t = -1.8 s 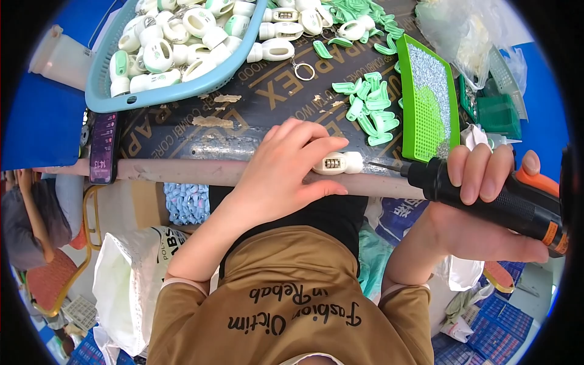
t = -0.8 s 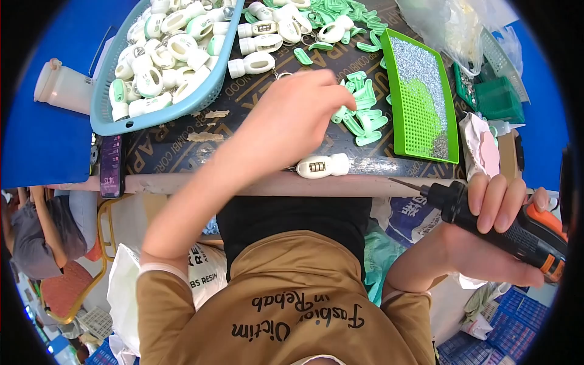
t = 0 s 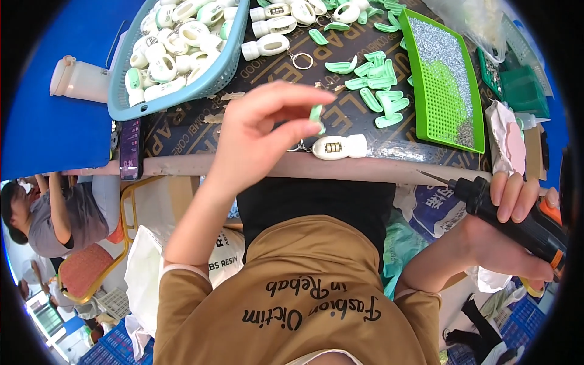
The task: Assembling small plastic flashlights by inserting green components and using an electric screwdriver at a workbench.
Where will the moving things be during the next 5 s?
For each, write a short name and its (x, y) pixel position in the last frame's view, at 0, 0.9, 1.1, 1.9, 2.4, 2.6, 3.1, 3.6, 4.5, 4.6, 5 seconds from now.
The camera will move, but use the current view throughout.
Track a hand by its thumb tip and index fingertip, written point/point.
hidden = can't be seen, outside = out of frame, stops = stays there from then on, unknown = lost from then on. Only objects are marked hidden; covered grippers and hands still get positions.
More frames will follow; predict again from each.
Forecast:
black and orange electric screwdriver: (511, 217) (509, 217) (508, 216) (507, 217) (505, 216) (505, 217) (506, 216) (506, 217) (504, 217) (505, 217) (492, 204)
white keychain flashlight: (339, 147) (339, 147) (340, 149) (344, 148) (342, 148) (342, 148) (342, 148) (343, 145) (354, 146) (352, 149) (355, 151)
green plastic battery cover: (317, 117) (320, 149) (328, 151) (332, 149) (307, 136) (314, 143) (323, 148) (335, 151) (353, 150) (352, 152) (349, 156)
left hand: (314, 128)/(329, 95) (306, 154)/(331, 139) (305, 153)/(338, 141) (316, 151)/(340, 133) (301, 138)/(322, 122) (305, 146)/(328, 133) (301, 149)/(336, 138) (314, 155)/(344, 141) (344, 156)/(356, 143) (344, 161)/(360, 147) (337, 164)/(353, 149)
right hand: (537, 299)/(545, 206) (533, 302)/(543, 203) (536, 300)/(542, 200) (529, 304)/(540, 195) (533, 296)/(538, 192) (532, 300)/(540, 195) (527, 304)/(540, 199) (527, 303)/(539, 196) (528, 300)/(536, 194) (527, 300)/(535, 195) (533, 299)/(537, 179)

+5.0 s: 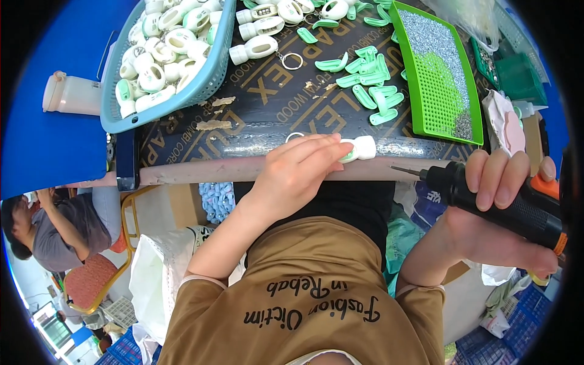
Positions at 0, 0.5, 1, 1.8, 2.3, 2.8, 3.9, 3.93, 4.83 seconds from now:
black and orange electric screwdriver: (495, 201) (503, 184) (516, 120) (488, 88) (488, 88) (488, 88) (507, 94) (508, 96) (510, 108)
white keychain flashlight: (351, 150) (352, 147) (350, 150) (354, 148) (337, 152) (343, 150) (353, 148) stops
green plastic battery cover: (346, 155) (346, 150) (342, 152) (346, 151) (334, 155) (336, 154) (347, 150) stops
left hand: (333, 164)/(349, 147) (337, 166)/(347, 147) (340, 165)/(349, 130) (343, 165)/(351, 113) (344, 162)/(347, 93) (347, 163)/(344, 87) (338, 167)/(345, 151) (337, 166)/(345, 151) (344, 167)/(344, 153)
right hand: (539, 294)/(540, 170) (547, 263)/(533, 136) (553, 163)/(513, 87) (415, 171)/(424, 156) (350, 166)/(336, 146) (353, 164)/(344, 149) (496, 113)/(502, 61) (492, 114)/(500, 64) (496, 78)/(499, 72)

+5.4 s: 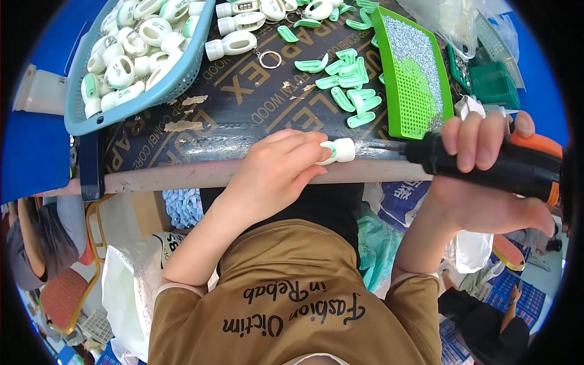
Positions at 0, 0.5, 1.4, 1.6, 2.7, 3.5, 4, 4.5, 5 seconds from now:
black and orange electric screwdriver: (488, 164) (461, 151) (458, 142) (455, 150) (482, 105) stops
white keychain flashlight: (332, 151) (334, 152) (335, 152) (335, 153) (338, 157) (327, 183) (314, 187) (311, 198) (311, 192)
left hand: (319, 170)/(322, 155) (320, 171)/(324, 154) (323, 170)/(327, 156) (321, 169)/(326, 155) (315, 171)/(312, 145) (318, 206)/(332, 190) (310, 215)/(331, 186) unknown
right hand: (547, 228)/(521, 112) (535, 220)/(482, 101) (526, 231)/(460, 97) (532, 241)/(459, 100) (490, 219)/(507, 198) (348, 194)/(324, 162) (336, 216)/(314, 101) (349, 231)/(317, 98) (350, 227)/(318, 92)

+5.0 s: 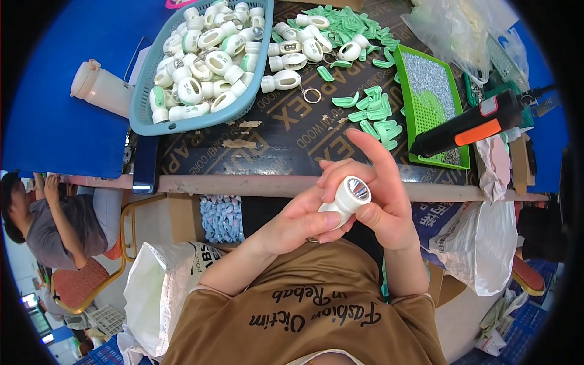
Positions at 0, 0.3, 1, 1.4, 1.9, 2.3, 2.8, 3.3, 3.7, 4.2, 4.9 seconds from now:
white keychain flashlight: (342, 203) (341, 202) (205, 35) (205, 40) stops
white keychain flashlight: (352, 48) (352, 48) (352, 48) (352, 48) (352, 48) (352, 48) (352, 48) (352, 48) (352, 48) (339, 82) (315, 143)
left hand: (334, 214)/(356, 202) (337, 214)/(355, 201) (213, 42)/(192, 15) (170, 87)/(166, 77) (117, 144)/(120, 139) (127, 171)/(119, 156) (123, 170)/(118, 159) (127, 171)/(121, 163) (132, 167)/(130, 154) (363, 46)/(356, 30) (316, 145)/(306, 126)
right hand: (368, 216)/(349, 123) (365, 214)/(348, 126) (357, 185)/(355, 156) (356, 180)/(353, 161) (361, 179)/(356, 165) (359, 178)/(353, 167) (353, 178)/(348, 169) (354, 179)/(349, 170) (351, 177)/(346, 168) (350, 178)/(344, 169) (363, 189)/(364, 181)

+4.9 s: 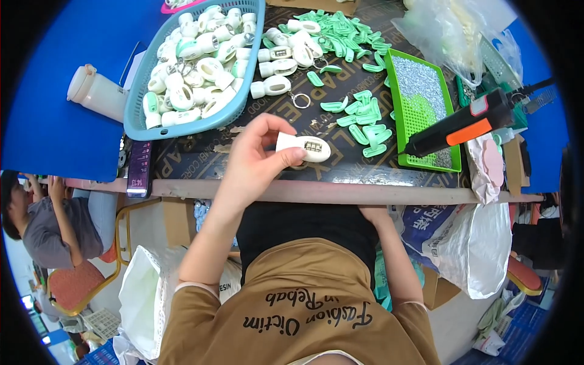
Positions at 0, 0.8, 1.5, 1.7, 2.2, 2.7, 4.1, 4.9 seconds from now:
black and orange electric screwdriver: (459, 126) (459, 126) (459, 126) (459, 126) (459, 126) (459, 126) (459, 126) (471, 154)
white keychain flashlight: (304, 148) (301, 163) (319, 175) (322, 175) (331, 177) (331, 177) (333, 178) (336, 178)
green plastic battery cover: (374, 151) (374, 151) (374, 151) (374, 151) (372, 175) (379, 184) (320, 178) (331, 176)
left hand: (304, 150)/(294, 132) (295, 159)/(292, 125) (312, 192)/(315, 161) (315, 190)/(314, 166) (324, 193)/(322, 167) (322, 193)/(321, 167) (323, 191)/(327, 165) (325, 194)/(327, 181)
right hand: (355, 193)/(357, 186) (339, 252)/(339, 249) (324, 189)/(333, 163) (369, 175)/(360, 156) (385, 176)/(377, 169) (387, 192)/(389, 180) (452, 162)/(454, 151) (458, 168)/(454, 133)

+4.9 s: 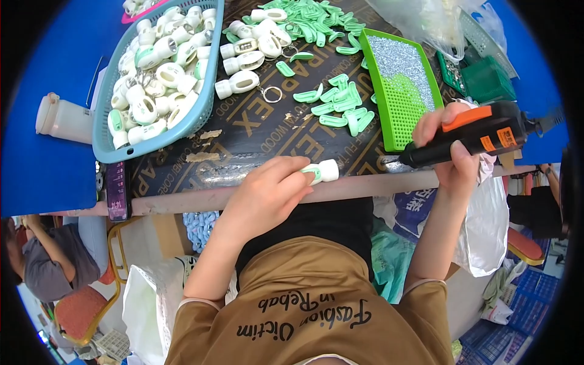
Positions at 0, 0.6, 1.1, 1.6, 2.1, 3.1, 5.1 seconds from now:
black and orange electric screwdriver: (465, 135) (497, 138) (488, 135) (486, 132) (494, 143) (420, 149) (437, 93)
white keychain flashlight: (318, 172) (314, 173) (314, 173) (313, 173) (321, 172) (321, 172) (322, 188)
left hand: (308, 191)/(308, 177) (307, 192)/(304, 178) (305, 192)/(301, 177) (305, 192)/(301, 177) (314, 191)/(309, 177) (315, 192)/(309, 181) (289, 180)/(318, 170)
right hand: (452, 151)/(443, 112) (528, 165)/(489, 99) (516, 158)/(483, 105) (511, 152)/(490, 98) (559, 183)/(512, 102) (519, 212)/(430, 97) (378, 191)/(351, 125)

